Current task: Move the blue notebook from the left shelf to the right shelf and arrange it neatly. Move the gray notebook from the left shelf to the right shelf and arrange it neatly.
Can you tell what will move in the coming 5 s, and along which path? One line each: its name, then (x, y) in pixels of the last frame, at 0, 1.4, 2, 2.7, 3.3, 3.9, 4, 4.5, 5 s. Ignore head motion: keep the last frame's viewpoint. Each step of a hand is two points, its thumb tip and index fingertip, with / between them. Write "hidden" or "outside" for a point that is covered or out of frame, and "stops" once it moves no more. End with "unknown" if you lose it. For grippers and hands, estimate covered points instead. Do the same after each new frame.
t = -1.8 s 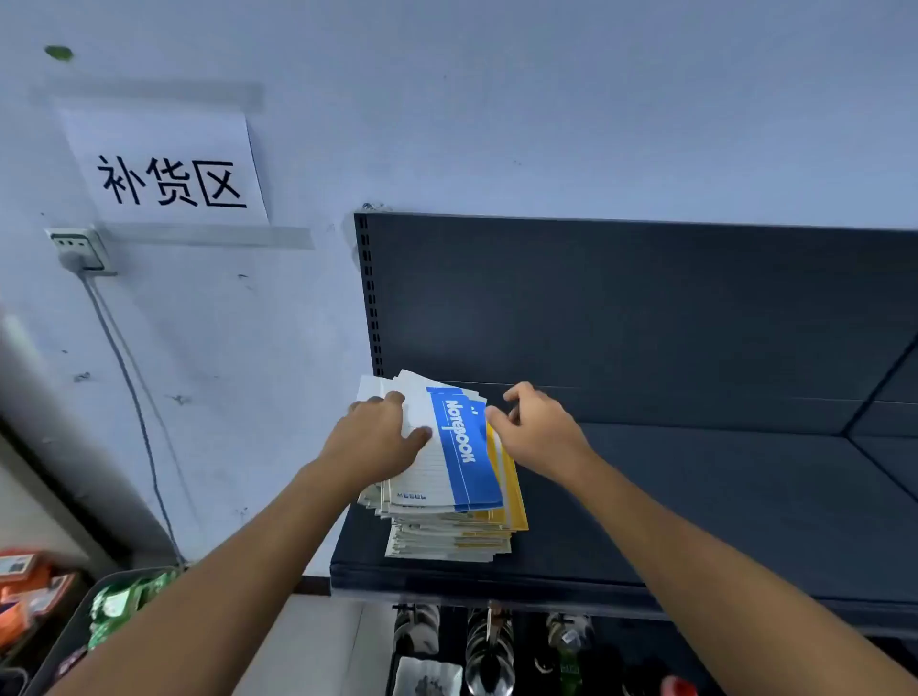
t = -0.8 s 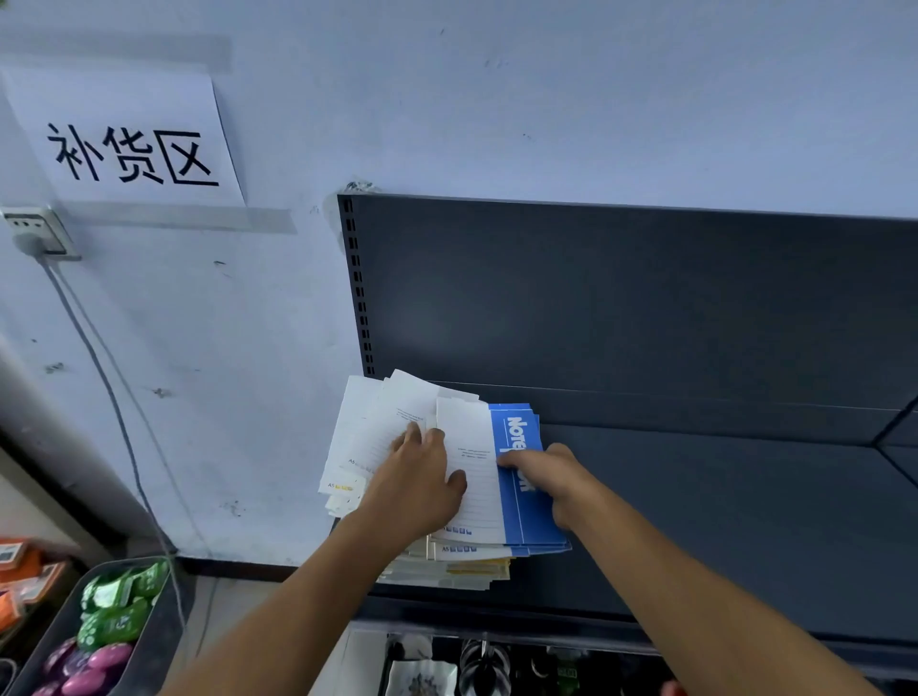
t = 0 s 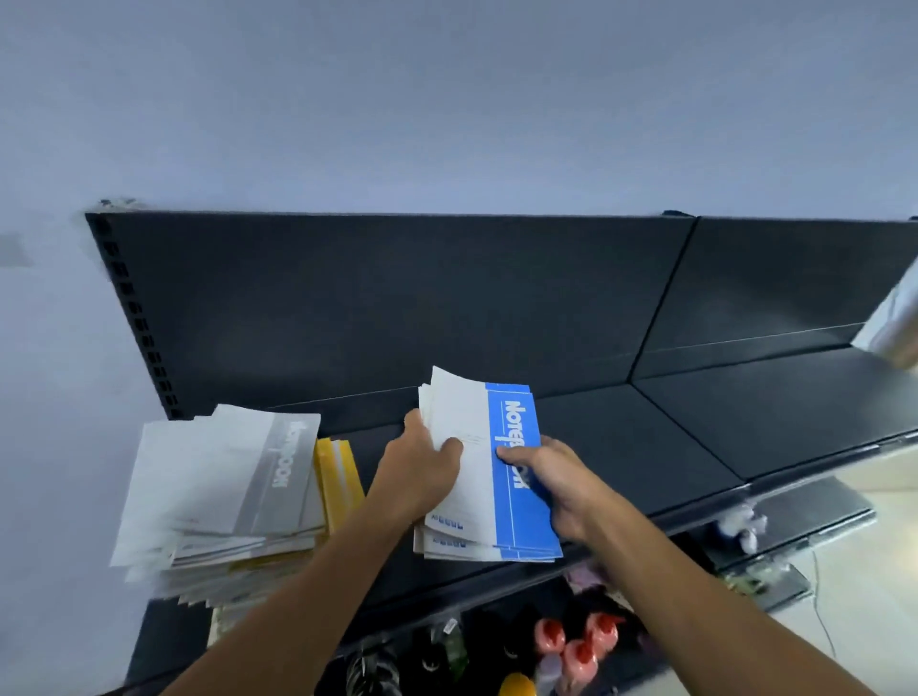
stack of blue and white notebooks: (485, 468) (861, 464) (807, 426) (731, 410) (718, 425) (714, 407) stops
left hand: (451, 428)/(428, 410) (849, 414)/(822, 422) (794, 385)/(774, 390) (727, 386)/(717, 393) (710, 401)/(694, 404) (616, 420)/(602, 416) (579, 435)/(565, 431) (441, 486)/(432, 483) (311, 457)/(305, 452)
right hand: (499, 451)/(495, 451) (909, 447)/outside (842, 406)/(842, 403) (762, 390)/(767, 393) (741, 401)/(741, 388) (636, 391)/(628, 388) (603, 405)/(595, 400) (462, 451)/(456, 443) (361, 429)/(353, 422)

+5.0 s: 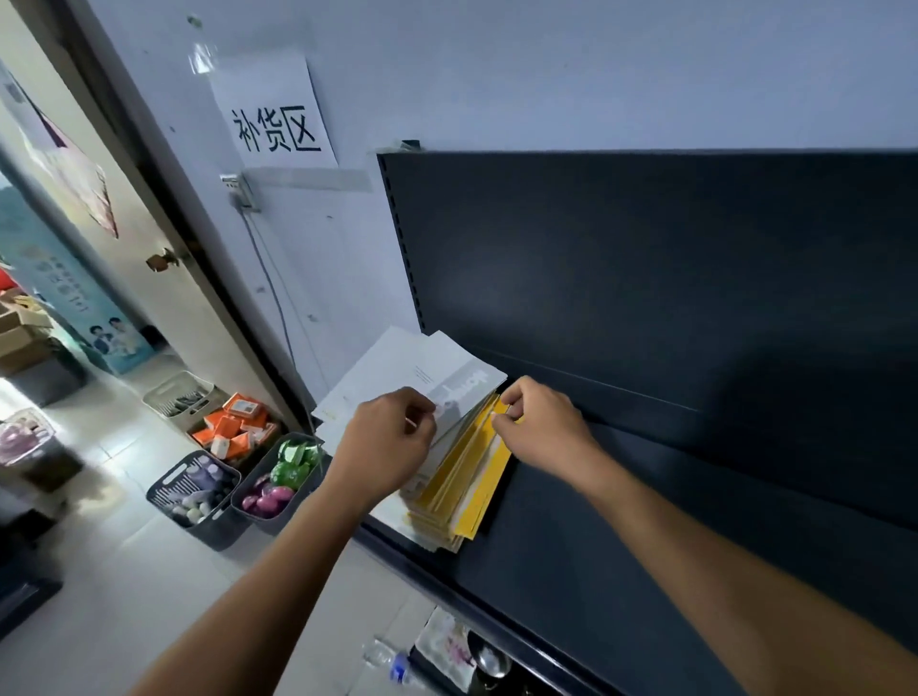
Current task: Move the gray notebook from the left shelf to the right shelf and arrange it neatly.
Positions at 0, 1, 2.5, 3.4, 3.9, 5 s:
stack of gray and white notebooks: (413, 387) (424, 404) (481, 417) hidden hidden hidden
left hand: (429, 413)/(435, 407) (395, 374)/(398, 365) (471, 372)/(487, 351) outside unknown
right hand: (499, 412)/(503, 400) (432, 389)/(459, 398) (508, 409)/(516, 397) unknown

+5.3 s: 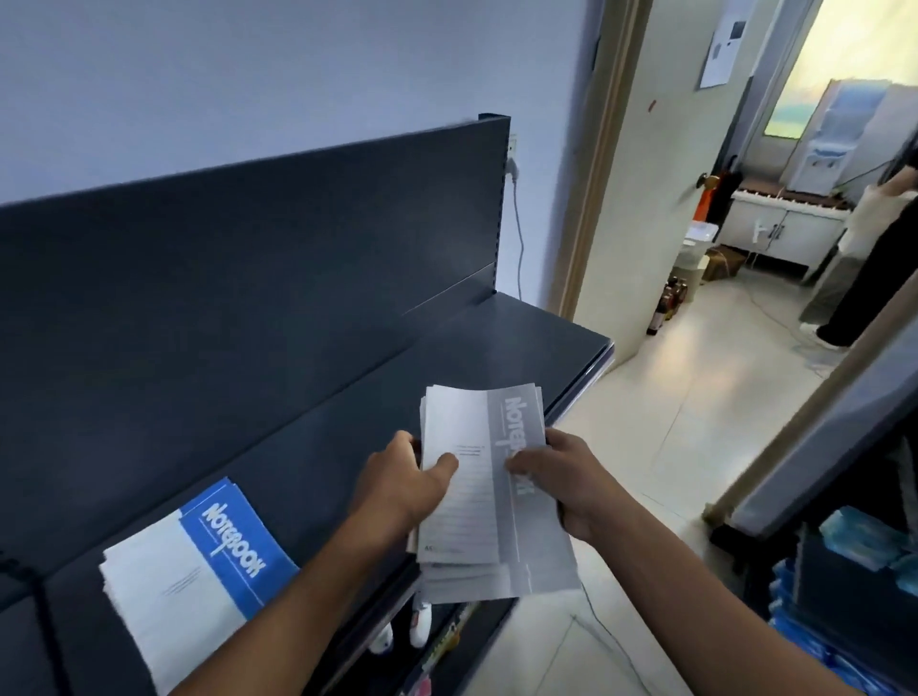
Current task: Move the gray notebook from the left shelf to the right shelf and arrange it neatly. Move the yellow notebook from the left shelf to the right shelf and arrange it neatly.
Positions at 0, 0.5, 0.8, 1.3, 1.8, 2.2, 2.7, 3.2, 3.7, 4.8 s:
stack of gray and white notebooks: (491, 488) (393, 447) (386, 446) (390, 451) (377, 439) stops
left hand: (450, 451)/(427, 453) (353, 434)/(328, 448) (356, 434)/(332, 456) (355, 442)/(326, 461) (264, 450)/(256, 458) outside unknown
right hand: (514, 474)/(503, 452) (397, 424)/(401, 419) (391, 421)/(405, 418) (396, 423)/(410, 411) (301, 423)/(299, 406) outside unknown

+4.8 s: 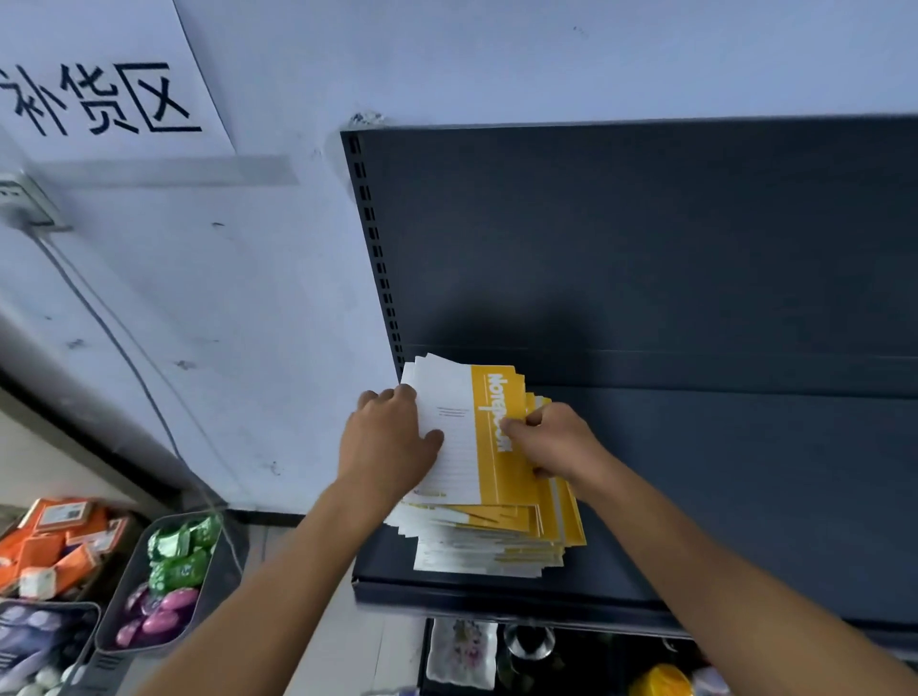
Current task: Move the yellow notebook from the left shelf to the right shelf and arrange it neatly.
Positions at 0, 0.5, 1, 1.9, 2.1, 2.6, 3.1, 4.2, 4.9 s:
stack of yellow and white notebooks: (466, 433) (499, 460) (530, 461) (553, 478) (607, 480) outside outside outside outside
left hand: (435, 421)/(411, 406) (449, 420)/(436, 410) (471, 430)/(462, 421) (512, 425)/(487, 429) (579, 416)/(556, 408) outside/(867, 469) outside outside outside
right hand: (504, 416)/(515, 434) (502, 437)/(530, 437) (537, 439)/(545, 440) (559, 451)/(595, 443) (619, 458)/(619, 454) outside outside outside outside

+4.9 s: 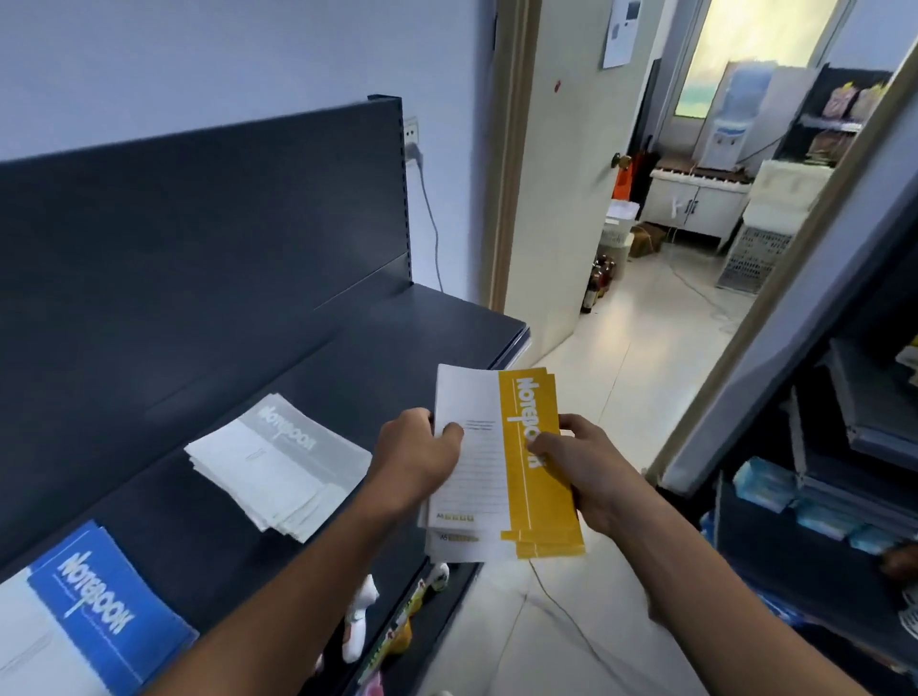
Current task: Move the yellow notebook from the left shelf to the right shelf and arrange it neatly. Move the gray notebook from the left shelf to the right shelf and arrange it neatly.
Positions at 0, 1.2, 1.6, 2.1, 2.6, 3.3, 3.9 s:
stack of yellow and white notebooks: (502, 462) (406, 352) (402, 357) (393, 362) (393, 362) hidden hidden
left hand: (454, 419)/(444, 442) (369, 362)/(368, 368) (362, 372)/(365, 377) (328, 366)/(315, 371) outside unknown
right hand: (527, 439)/(536, 422) (415, 337)/(416, 339) (415, 345)/(416, 337) (372, 335)/(368, 324) (77, 466)/(74, 479) unknown

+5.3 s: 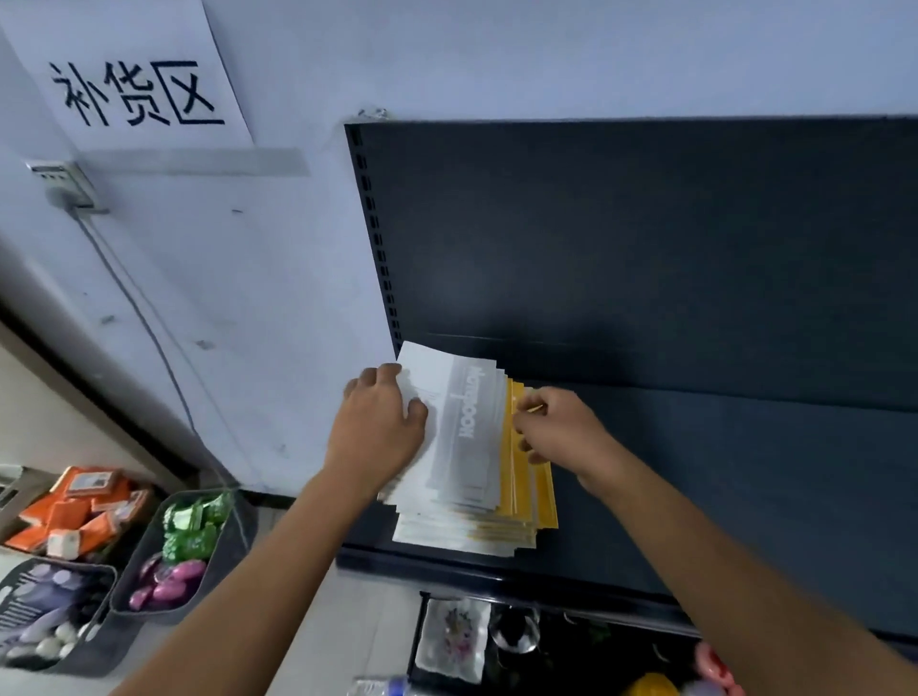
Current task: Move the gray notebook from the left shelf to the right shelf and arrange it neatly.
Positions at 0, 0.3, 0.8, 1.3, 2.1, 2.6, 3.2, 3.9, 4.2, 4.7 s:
stack of gray and white notebooks: (446, 428) (448, 427) (478, 439) (487, 453) (513, 473) (550, 444) outside outside outside outside
left hand: (412, 401)/(399, 375) (413, 402)/(394, 374) (434, 407)/(422, 403) (435, 408)/(420, 402) (459, 438)/(441, 428) (514, 390)/(494, 382) outside/(907, 477) outside outside outside
right hand: (519, 416)/(513, 408) (496, 414)/(495, 428) (489, 416)/(504, 414) (488, 434)/(510, 432) (520, 447)/(537, 440) (559, 421)/(563, 410) outside outside outside outside

